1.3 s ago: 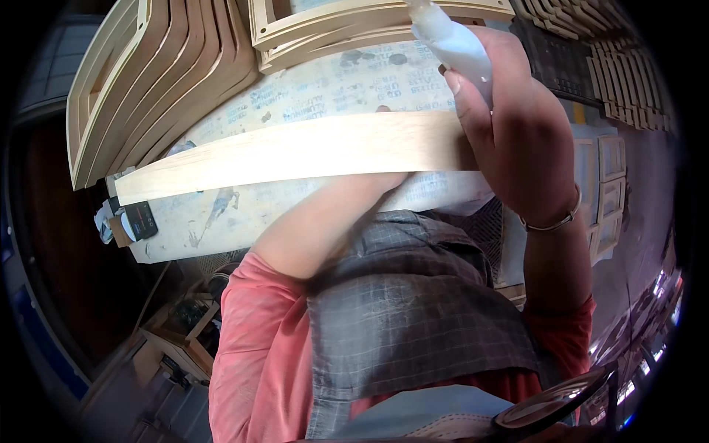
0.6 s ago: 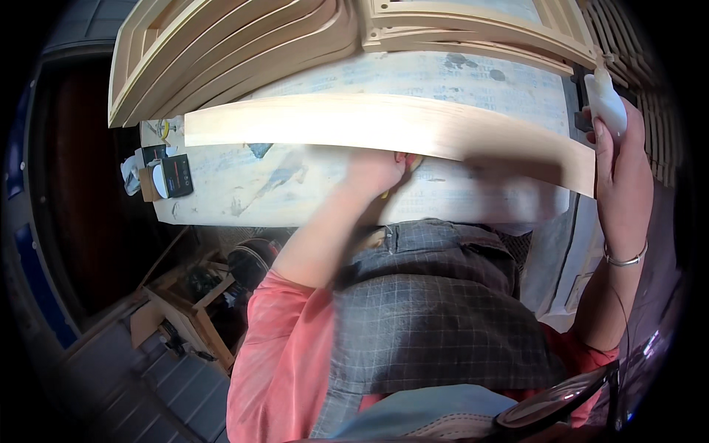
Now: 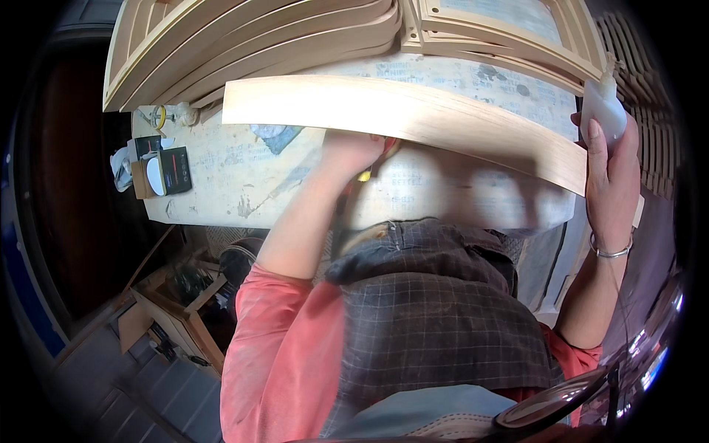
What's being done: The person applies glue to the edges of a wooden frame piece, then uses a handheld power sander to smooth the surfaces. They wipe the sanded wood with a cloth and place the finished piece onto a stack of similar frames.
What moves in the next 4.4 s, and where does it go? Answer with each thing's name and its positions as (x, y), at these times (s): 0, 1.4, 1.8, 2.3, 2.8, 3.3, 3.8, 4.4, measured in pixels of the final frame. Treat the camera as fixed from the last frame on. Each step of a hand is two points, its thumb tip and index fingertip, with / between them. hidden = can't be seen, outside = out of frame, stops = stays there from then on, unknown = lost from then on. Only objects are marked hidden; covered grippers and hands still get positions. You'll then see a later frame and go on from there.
curved wooden frame: (415, 115) (282, 112) (373, 106) (430, 123) (442, 126) (548, 78) (481, 59) (411, 36)
small white glue bottle: (603, 111) (226, 214) (148, 174) (152, 159) stops
red and yellow power sander: (385, 150) (351, 169) (351, 169) (351, 169) (351, 169) (351, 169) (374, 171) (439, 124)
left hand: (381, 127)/(378, 120) (268, 209)/(242, 185) (155, 171)/(147, 175) (238, 175)/(221, 160) (312, 150)/(269, 113) (356, 153)/(329, 116) (378, 184)/(367, 147) (441, 131)/(441, 119)
right hand: (594, 120)/(601, 100) (280, 213)/(265, 181) (421, 150)/(447, 57) (557, 189)/(564, 150) (586, 199)/(602, 190) unknown

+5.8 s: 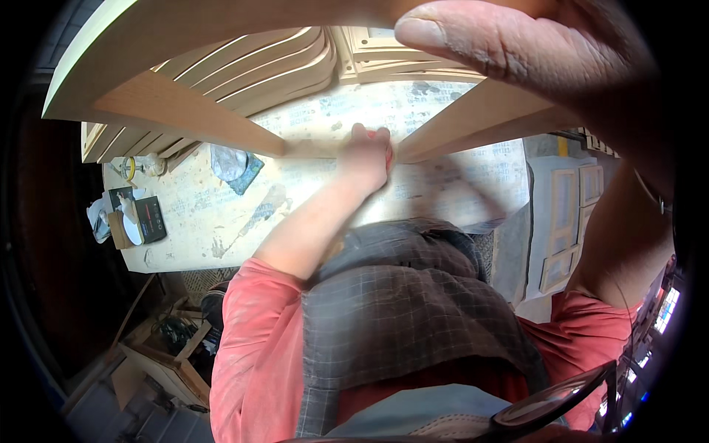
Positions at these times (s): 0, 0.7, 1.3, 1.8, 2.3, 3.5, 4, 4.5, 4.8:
curved wooden frame: (343, 78) (339, 82) (328, 82) (333, 81) (327, 80) (293, 88) (276, 96) (260, 107) (267, 108)
red and yellow power sander: (379, 148) (353, 139) (376, 150) (356, 139) (373, 145) (330, 157) (318, 156) (304, 161) (371, 168)
left hand: (381, 153)/(379, 143) (361, 149)/(362, 141) (379, 160)/(377, 146) (365, 145)/(361, 136) (376, 154)/(374, 143) (332, 168)/(324, 144) (325, 165)/(317, 144) (322, 167)/(312, 149) (370, 183)/(370, 156)
right hand: (498, 109)/(467, 37) (490, 111)/(456, 32) (484, 106)/(447, 23) (478, 119)/(440, 33) (485, 114)/(446, 24) (486, 94)/outside (487, 91)/outside (486, 98)/outside (491, 111)/outside

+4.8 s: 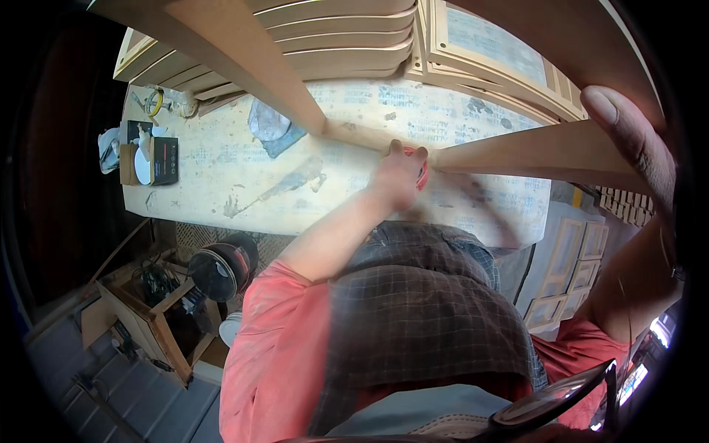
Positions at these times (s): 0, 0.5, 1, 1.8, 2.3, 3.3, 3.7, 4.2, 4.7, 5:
curved wooden frame: (390, 72) (430, 84) (448, 95) (433, 110) (530, 90) (496, 219) (485, 83) (441, 52) (538, 231) (509, 113)
red and yellow power sander: (414, 166) (402, 148) (419, 145) (394, 151) (351, 176) (671, 249) hidden (41, 81) (670, 251) outside
left hand: (410, 181)/(415, 155) (405, 155)/(405, 143) (422, 150)/(426, 139) (401, 160)/(401, 154) (347, 179)/(349, 161) unknown
right hand: (584, 153)/(569, 44) (564, 179)/(554, 63) (561, 195)/(553, 72) (555, 204)/(543, 65) unknown

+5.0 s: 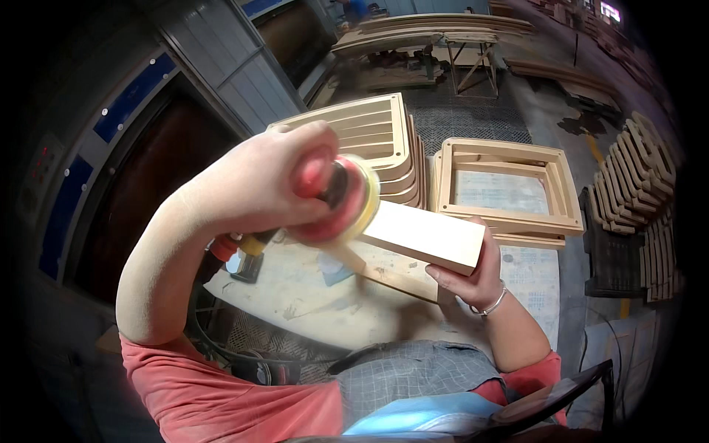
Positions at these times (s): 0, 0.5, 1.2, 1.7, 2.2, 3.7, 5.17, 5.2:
curved wooden frame: (404, 235) (384, 231) (405, 230) (406, 241) (455, 271) (497, 278) (448, 279) (449, 279)
red and yellow power sander: (330, 194) (284, 185) (287, 205) (351, 304) (417, 299) (433, 324) (389, 306) (393, 307)
left hand: (318, 214)/(331, 159) (277, 204)/(279, 156) (280, 222)/(284, 162) (351, 323)/(354, 293) (424, 300)/(417, 286) (466, 297)/(466, 290) (422, 276)/(424, 279) (430, 280)/(432, 283)
right hand: (429, 270)/(449, 231) (443, 279)/(464, 238) (441, 296)/(447, 270) (429, 274)/(453, 249) (524, 298)/(534, 273) (533, 299)/(539, 274) (536, 306)/(540, 271) (536, 306)/(541, 271)

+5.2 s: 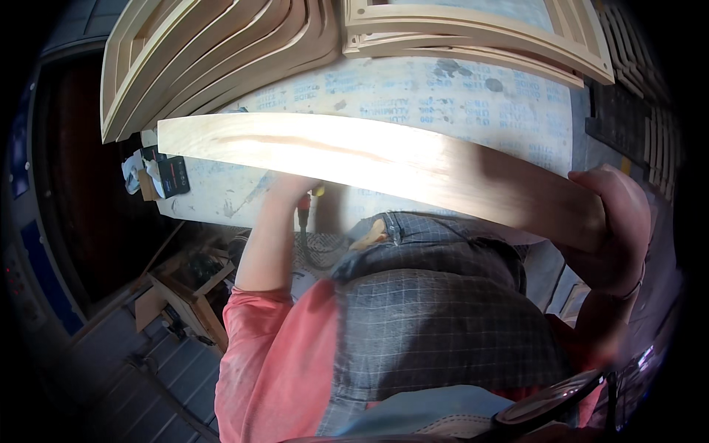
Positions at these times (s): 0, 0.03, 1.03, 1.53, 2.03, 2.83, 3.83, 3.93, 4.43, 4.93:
curved wooden frame: (382, 158) (383, 159) (463, 190) (453, 189) (394, 164) (328, 145) (344, 129) (342, 126) (323, 141) (402, 159)
red and yellow power sander: (311, 193) (317, 194) (467, 147) (429, 136) (339, 216) (149, 155) (227, 134) (212, 135) (177, 199) (225, 177)
left hand: (352, 133)/(360, 132) (366, 138)/(374, 137) (481, 183)/(485, 156) (456, 177)/(459, 146) (344, 228)/(345, 189) (165, 186)/(139, 138) (224, 141)/(226, 116) (208, 145)/(212, 116) (185, 208)/(163, 162) (223, 212)/(202, 135)
right hand: (553, 234)/(578, 182) (553, 236)/(579, 184) (545, 220)/(570, 196) (540, 230)/(569, 201) (549, 237)/(565, 209) (495, 217)/(521, 183) (438, 200)/(471, 160) (435, 201)/(469, 159) (409, 190)/(436, 145) (534, 225)/(567, 191)

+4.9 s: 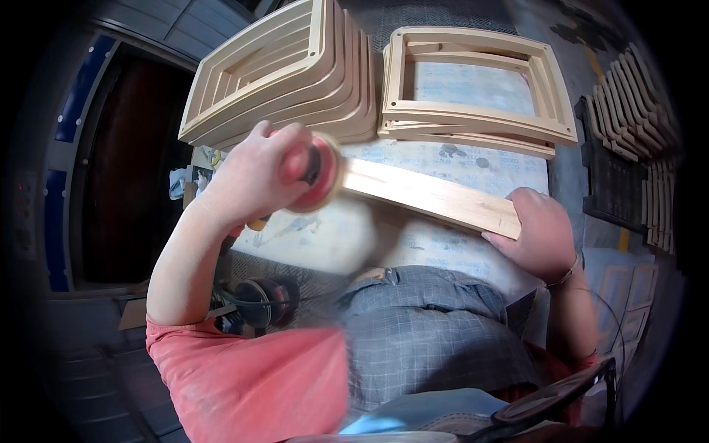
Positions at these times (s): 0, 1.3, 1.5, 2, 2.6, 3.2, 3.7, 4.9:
curved wooden frame: (404, 189) (469, 220) (409, 206) (399, 199) (425, 201) (471, 206) (443, 203) (430, 190)
red and yellow power sander: (308, 168) (439, 203) (323, 168) (342, 191) (379, 197) (471, 210) (421, 196) (326, 196)
left hand: (298, 189)/(305, 142) (416, 214)/(444, 184) (312, 185)/(312, 140) (328, 210)/(331, 164) (355, 220)/(374, 172) (443, 228)/(484, 188) (394, 219)/(422, 167) (325, 195)/(316, 165)
right hand: (494, 236)/(513, 207) (486, 240)/(508, 220) (484, 245)/(506, 224) (497, 249)/(514, 221) (495, 240)/(513, 209) (491, 238)/(510, 211) (492, 241)/(511, 211) (451, 234)/(518, 163)

